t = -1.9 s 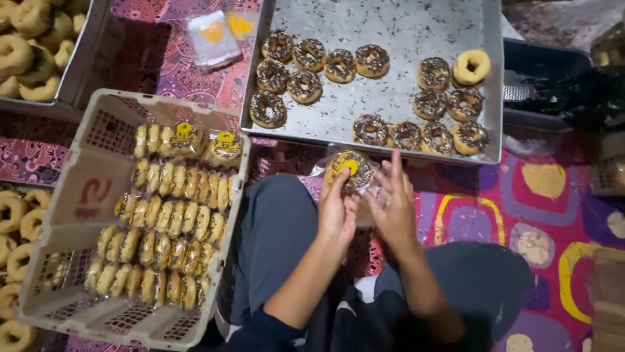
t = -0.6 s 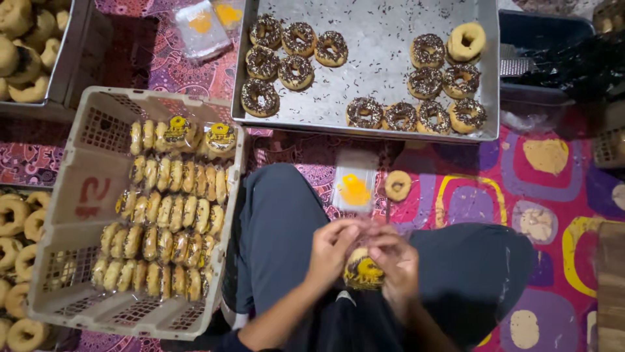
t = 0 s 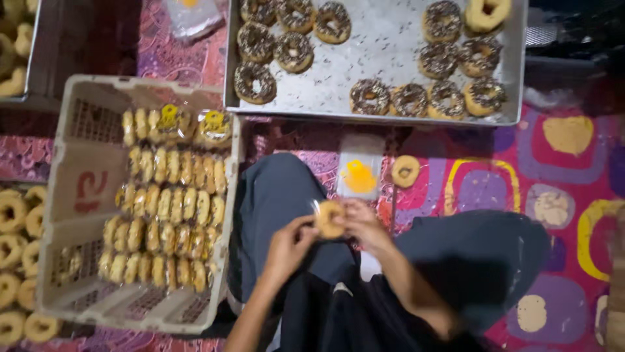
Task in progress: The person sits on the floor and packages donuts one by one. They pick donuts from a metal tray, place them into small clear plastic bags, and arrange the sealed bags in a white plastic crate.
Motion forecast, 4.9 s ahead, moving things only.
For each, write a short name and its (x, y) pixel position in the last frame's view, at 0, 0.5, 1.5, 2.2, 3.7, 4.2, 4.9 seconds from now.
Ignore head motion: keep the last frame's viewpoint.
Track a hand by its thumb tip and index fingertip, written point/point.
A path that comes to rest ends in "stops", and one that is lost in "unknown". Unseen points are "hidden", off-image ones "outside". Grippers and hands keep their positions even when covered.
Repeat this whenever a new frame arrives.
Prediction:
chocolate sprinkle donut in clear bag: (330, 219) (422, 174) (422, 174) (422, 174) (422, 174) (422, 174) (366, 227)
chocolate sprinkle donut: (293, 52) (293, 52) (292, 61) (356, 178) (345, 258) (319, 214) (353, 235)
clear bag with yellow label: hidden (360, 181) (258, 146) (345, 167) (349, 260) (320, 215) (353, 235)
left hand: (315, 231)/(310, 216) (353, 187)/(341, 155) (240, 136)/(257, 125) (346, 161)/(341, 144) (331, 233)/(346, 231) (306, 228)/(301, 217) (343, 244)/(350, 204)
right hand: (347, 213)/(351, 200) (350, 162)/(354, 158) (289, 87)/(311, 15) (369, 198)/(406, 146) (350, 269)/(347, 251) (340, 217)/(340, 212) (376, 224)/(361, 220)

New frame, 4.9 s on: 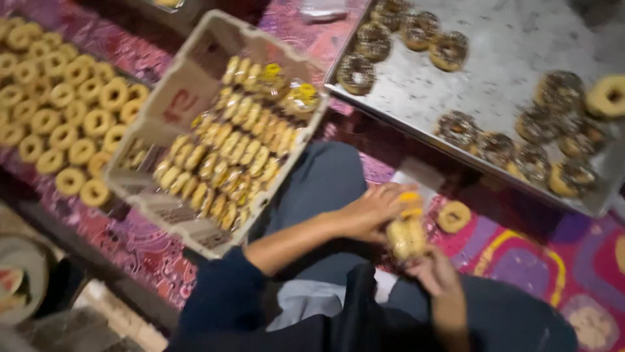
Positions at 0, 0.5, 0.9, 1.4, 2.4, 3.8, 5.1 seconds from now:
chocolate sprinkle donut: (398, 240) (224, 68) (246, 68) (238, 67) stops
chocolate sprinkle donut: (355, 74) (355, 74) (355, 74) (355, 74) (358, 50) (434, 189) (332, 183)
clear bag with yellow label: (398, 240) (225, 65) (248, 66) (238, 65) stops
clear bag with yellow label: hidden hidden hidden (397, 191) (305, 108) (437, 179) (331, 183)
left hand: (388, 241)/(413, 207) (234, 72)/(214, 61) (253, 62)/(226, 47) (386, 197)/(396, 162) (285, 95)/(306, 85) (426, 176)/(436, 169) (310, 205)/(308, 203)
right hand: (424, 241)/(408, 232) (394, 248)/(380, 238) (402, 262)/(392, 251) (403, 176)/(409, 169) (335, 69)/(373, 20) (457, 224)/(487, 207) (354, 211)/(352, 210)

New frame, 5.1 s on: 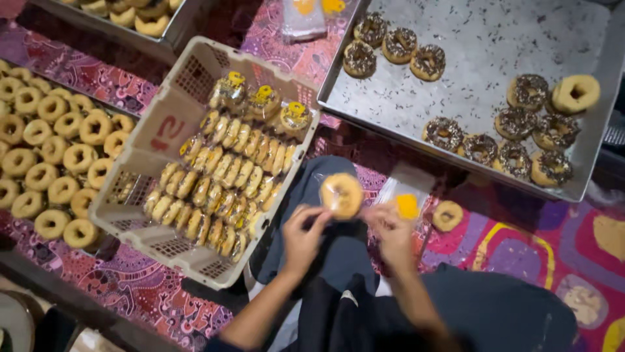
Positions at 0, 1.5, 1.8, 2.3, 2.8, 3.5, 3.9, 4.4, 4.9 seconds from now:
chocolate sprinkle donut: (341, 195) (468, 213) (468, 213) (468, 213) (468, 213) (468, 213) (468, 213) (420, 230) (362, 252)
chocolate sprinkle donut: (358, 59) (358, 59) (381, 64) (433, 203) (444, 249) (438, 307) (380, 202) (476, 219) (350, 257)
clear bag with yellow label: (341, 195) (468, 213) (468, 213) (468, 213) (468, 213) (468, 213) (468, 213) (420, 230) (362, 252)
clear bag with yellow label: hidden (312, 131) (349, 143) (435, 188) (450, 247) (441, 306) (382, 202) (478, 219) (350, 256)
left hand: (328, 217)/(326, 215) (304, 122)/(326, 121) (332, 126)/(357, 125) (424, 181)/(434, 173) (452, 236)/(455, 221) (464, 283)/(489, 285) (368, 217)/(365, 215) (460, 221)/(460, 214) (349, 258)/(374, 224)
right hand: (369, 220)/(367, 220) (366, 94)/(388, 65) (374, 78)/(413, 27) (444, 224)/(522, 198) (482, 246)/(484, 234) (435, 308)/(431, 279) (402, 226)/(399, 222) (475, 227)/(478, 226) (375, 246)/(360, 250)

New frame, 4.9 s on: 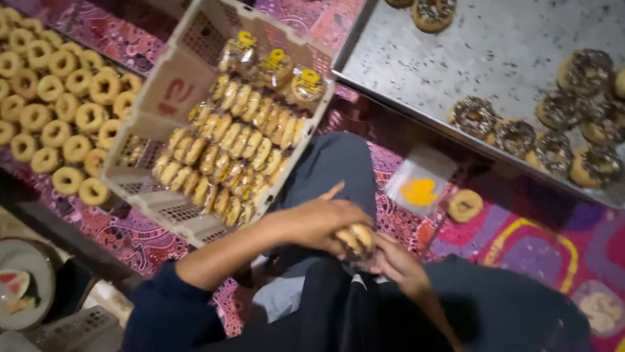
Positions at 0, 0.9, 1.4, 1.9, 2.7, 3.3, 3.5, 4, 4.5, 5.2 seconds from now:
chocolate sprinkle donut: (347, 242) (294, 124) stops
chocolate sprinkle donut: (473, 117) (473, 117) (473, 117) (472, 118) (472, 199) (447, 258) (442, 300) (421, 297) (350, 214) (487, 204)
clear bag with yellow label: (347, 242) (294, 124) stops
clear bag with yellow label: hidden (424, 188) (430, 179) (354, 147) (462, 184) (453, 253) (445, 299) (422, 299) (351, 214) (487, 204)
left hand: (342, 248)/(373, 215) (413, 198)/(420, 154) (413, 183)/(404, 145) (347, 132)/(366, 134) (450, 169)/(462, 158) (454, 234)/(464, 220) (447, 268)/(459, 269) (431, 277)/(457, 269) (328, 220)/(331, 219) (397, 142)/(388, 136)
right hand: (375, 233)/(359, 235) (438, 190)/(443, 178) (431, 177)/(437, 169) (476, 140)/(497, 76) (471, 239)/(584, 215) (496, 251)/(497, 238) (484, 289)/(495, 276) (418, 301)/(420, 282) (372, 227)/(371, 225) (478, 202)/(495, 197)

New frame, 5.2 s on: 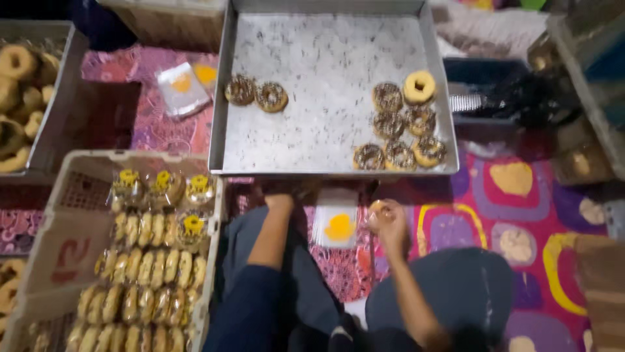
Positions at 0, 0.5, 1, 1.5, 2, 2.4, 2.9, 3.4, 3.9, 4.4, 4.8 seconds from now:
chocolate sprinkle donut: (420, 120) (420, 120) (420, 120) (420, 120) (422, 118) (385, 202) (363, 218) (365, 301) (367, 338) (371, 337) (296, 248)
clear bag with yellow label: hidden (331, 261) (336, 266) (348, 240) (290, 218) (327, 198) (354, 208) (365, 293) (367, 332) (371, 336) (296, 247)
left hand: (297, 199)/(288, 198) (326, 263)/(324, 252) (330, 242)/(338, 247) (328, 239)/(337, 230) (269, 207)/(290, 203) (301, 188)/(325, 183) (356, 216)/(351, 202) (357, 278)/(366, 270) (366, 304)/(375, 298) (364, 319)/(380, 303) (282, 275)/(280, 273)
right hand: (374, 214)/(382, 204) (347, 239)/(352, 223) (343, 268)/(342, 257) (346, 272)/(347, 251) (411, 131)/(445, 84) (388, 216)/(441, 169) (379, 248)/(418, 206) (382, 278)/(376, 264) (397, 302)/(393, 283) (371, 336)/(359, 313) (324, 260)/(319, 257)

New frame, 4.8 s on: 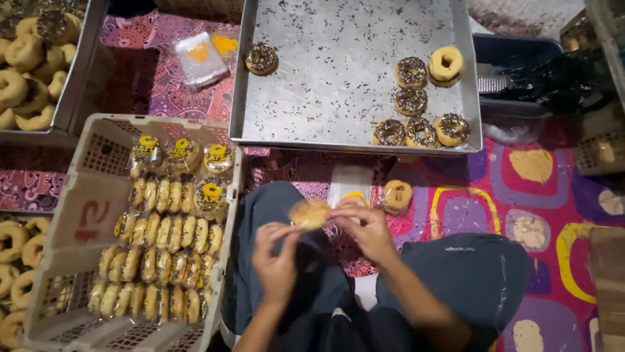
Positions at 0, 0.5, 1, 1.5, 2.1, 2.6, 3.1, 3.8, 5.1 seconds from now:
chocolate sprinkle donut: (395, 197) (395, 197) (369, 249) hidden hidden hidden hidden hidden hidden
chocolate sprinkle donut: (310, 214) (365, 214) (356, 256) (194, 257) (205, 238) stops
chocolate sprinkle donut: (451, 129) (451, 129) (451, 129) (451, 129) (451, 129) (451, 129) (451, 128) (377, 195) (413, 291)
clear bag with yellow label: (395, 197) (395, 197) (369, 249) hidden hidden hidden hidden hidden hidden
clear bag with yellow label: (310, 214) (365, 214) (356, 256) (193, 255) (205, 238) stops
clear bag with yellow label: hidden hidden hidden hidden hidden (355, 203) (323, 185) (367, 184) (415, 287)
left hand: (295, 238)/(294, 237) (344, 226)/(341, 217) (346, 259)/(350, 214) (195, 258)/(179, 255) (258, 209)/(226, 192) (347, 209)/(335, 180) (309, 173)/(325, 173) (352, 180)/(358, 169) (410, 258)/(417, 261)
right hand: (337, 227)/(332, 224) (374, 220)/(376, 212) (379, 243)/(364, 245) (348, 265)/(339, 257) (394, 249)/(394, 236) (342, 189)/(348, 189) (429, 153)/(432, 129) (381, 217)/(434, 170) (424, 259)/(423, 245)

